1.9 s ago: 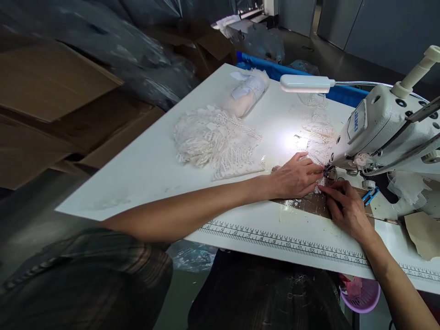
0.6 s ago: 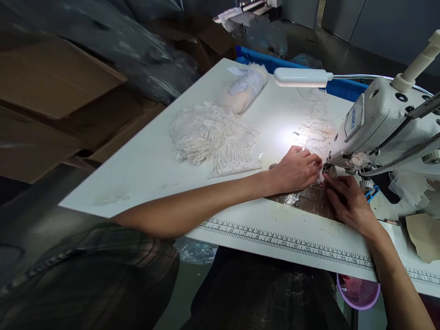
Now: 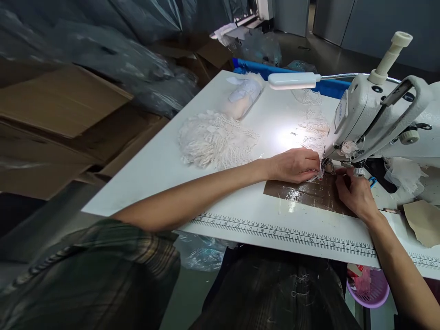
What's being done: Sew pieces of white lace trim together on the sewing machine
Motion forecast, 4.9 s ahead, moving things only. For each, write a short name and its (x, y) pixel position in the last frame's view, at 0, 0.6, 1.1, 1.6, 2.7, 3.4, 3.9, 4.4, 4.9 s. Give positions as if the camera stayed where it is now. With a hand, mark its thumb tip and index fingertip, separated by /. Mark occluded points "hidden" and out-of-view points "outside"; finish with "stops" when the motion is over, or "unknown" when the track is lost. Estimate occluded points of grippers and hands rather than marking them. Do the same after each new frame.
left hand: (315, 171)/(317, 174) (314, 174)/(318, 178) (318, 174)/(318, 176) (319, 173)/(318, 176) (315, 177)/(316, 179) (312, 181)/(315, 178) stops
right hand: (338, 176)/(332, 173) (330, 185)/(318, 174) (341, 178)/(331, 178) (331, 181)/(321, 176) (327, 187)/(318, 178) (327, 187)/(319, 176) (329, 185)/(323, 173) (342, 182)/(337, 181) (341, 183)/(336, 178)

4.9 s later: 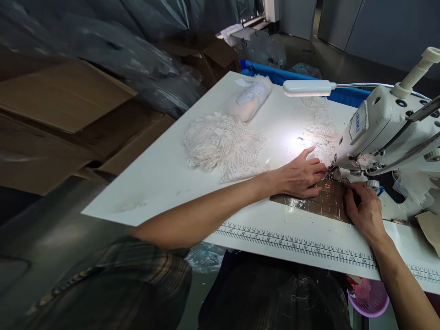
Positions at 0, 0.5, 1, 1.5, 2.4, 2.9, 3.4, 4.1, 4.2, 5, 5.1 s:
white lace piece: (322, 148) (322, 149) (322, 148) (323, 147) (322, 147) (323, 142) (320, 156) stops
white lace piece: (243, 169) (243, 169) (243, 169) (243, 169) (243, 169) (243, 169) (243, 169) (243, 169) (251, 154) (331, 204) (330, 207)
left hand: (321, 187)/(324, 179) (321, 188)/(325, 179) (321, 188)/(324, 178) (321, 187)/(325, 177) (322, 187)/(327, 173) (326, 185)/(332, 151) (320, 131)/(322, 134) (275, 177)/(266, 170) (259, 168)/(254, 170) (334, 200)/(330, 185) (331, 198)/(327, 183)
right hand: (348, 190)/(342, 185) (350, 186)/(346, 185) (346, 180)/(343, 185) (352, 175)/(345, 184) (351, 186)/(349, 182) (354, 186)/(352, 185) (356, 184)/(352, 182) (339, 201)/(333, 189) (339, 202)/(333, 189) (333, 213)/(331, 212) (336, 208)/(334, 213)

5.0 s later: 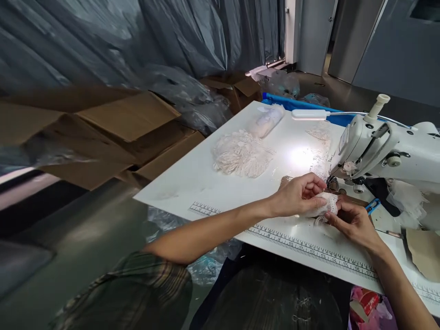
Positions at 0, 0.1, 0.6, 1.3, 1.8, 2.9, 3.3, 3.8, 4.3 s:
white lace piece: (323, 205) (323, 208) (324, 206) (317, 217) (301, 205) (305, 202) (307, 188) (316, 185) (314, 189)
left hand: (326, 202)/(324, 190) (324, 201)/(323, 189) (331, 206)/(320, 199) (334, 223)/(335, 209) (310, 189)/(313, 179) (321, 186)/(313, 191) (324, 177)/(324, 167) (315, 189)/(314, 192) (314, 209)/(309, 213)
right hand: (326, 214)/(326, 216) (328, 209)/(329, 217) (344, 194)/(342, 200) (310, 216)/(318, 223) (337, 200)/(334, 202) (314, 204)/(317, 214) (322, 197)/(321, 191) (338, 205)/(324, 196) (331, 206)/(321, 197)

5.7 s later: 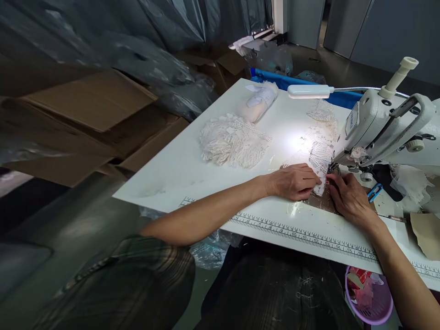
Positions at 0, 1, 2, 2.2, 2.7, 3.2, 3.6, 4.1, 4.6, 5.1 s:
white lace piece: (318, 176) (318, 175) (319, 175) (320, 175) (319, 175) (319, 174) (321, 169) (320, 166) (323, 162) (324, 160)
left hand: (312, 186)/(312, 191) (312, 185)/(314, 191) (316, 189)/(315, 187) (317, 189)/(319, 181) (315, 192)/(317, 185) (318, 196)/(320, 182) (321, 184)/(320, 179) (319, 185)/(325, 179) (320, 185)/(325, 179) (320, 184)/(321, 181)
right hand: (331, 185)/(325, 174) (339, 193)/(325, 182) (332, 199)/(318, 191) (332, 199)/(318, 191) (333, 199)/(319, 191) (332, 199)/(319, 191) (332, 197)/(317, 187) stops

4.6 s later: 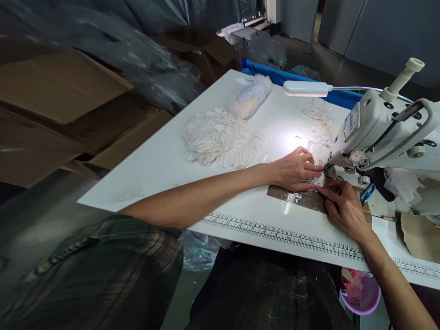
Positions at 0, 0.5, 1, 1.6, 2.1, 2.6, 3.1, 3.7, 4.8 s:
white lace piece: (319, 162) (319, 161) (320, 161) (318, 161) (317, 154) (317, 151) (315, 152) (314, 151) (314, 146)
blue thread snips: (367, 193) (367, 193) (367, 193) (367, 193) (367, 193) (367, 193) (367, 193) (367, 193) (332, 175)
left hand: (315, 186)/(320, 180) (315, 186)/(316, 182) (316, 185)/(317, 182) (315, 184)/(317, 185) (317, 179)/(319, 175) (318, 180)/(319, 175) (320, 170)/(319, 173) (319, 178)/(318, 181) (323, 172)/(324, 161)
right hand: (328, 196)/(314, 186) (328, 196)/(314, 187) (328, 196)/(314, 186) (328, 196)/(314, 186) (328, 190)/(318, 179) (341, 185)/(333, 182) (331, 189)/(322, 178) (343, 187)/(333, 182) (332, 176)/(334, 180)

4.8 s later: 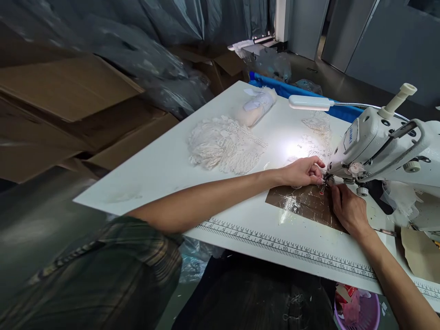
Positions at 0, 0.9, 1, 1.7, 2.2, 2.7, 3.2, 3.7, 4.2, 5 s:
white lace piece: (315, 156) (313, 155) (314, 155) (312, 172) (317, 174) (315, 158) stops
blue thread snips: (331, 185) (327, 181) (327, 181) (352, 194) (372, 206) stops
left hand: (322, 182)/(324, 171) (318, 180)/(325, 168) (318, 180)/(324, 167) (320, 175)/(316, 177) (317, 189)/(306, 192) (318, 184)/(317, 186) (319, 187)/(318, 189) (319, 187)/(318, 189) (319, 187)/(317, 189) (316, 190)/(316, 192)
right hand: (332, 186)/(333, 190) (324, 182)/(326, 185) (323, 181)/(326, 183) (351, 201)/(350, 192) (343, 195)/(336, 192) (336, 196)/(328, 193) (331, 199)/(321, 187) (336, 195)/(325, 187) (333, 196)/(323, 188) (330, 201)/(320, 188)

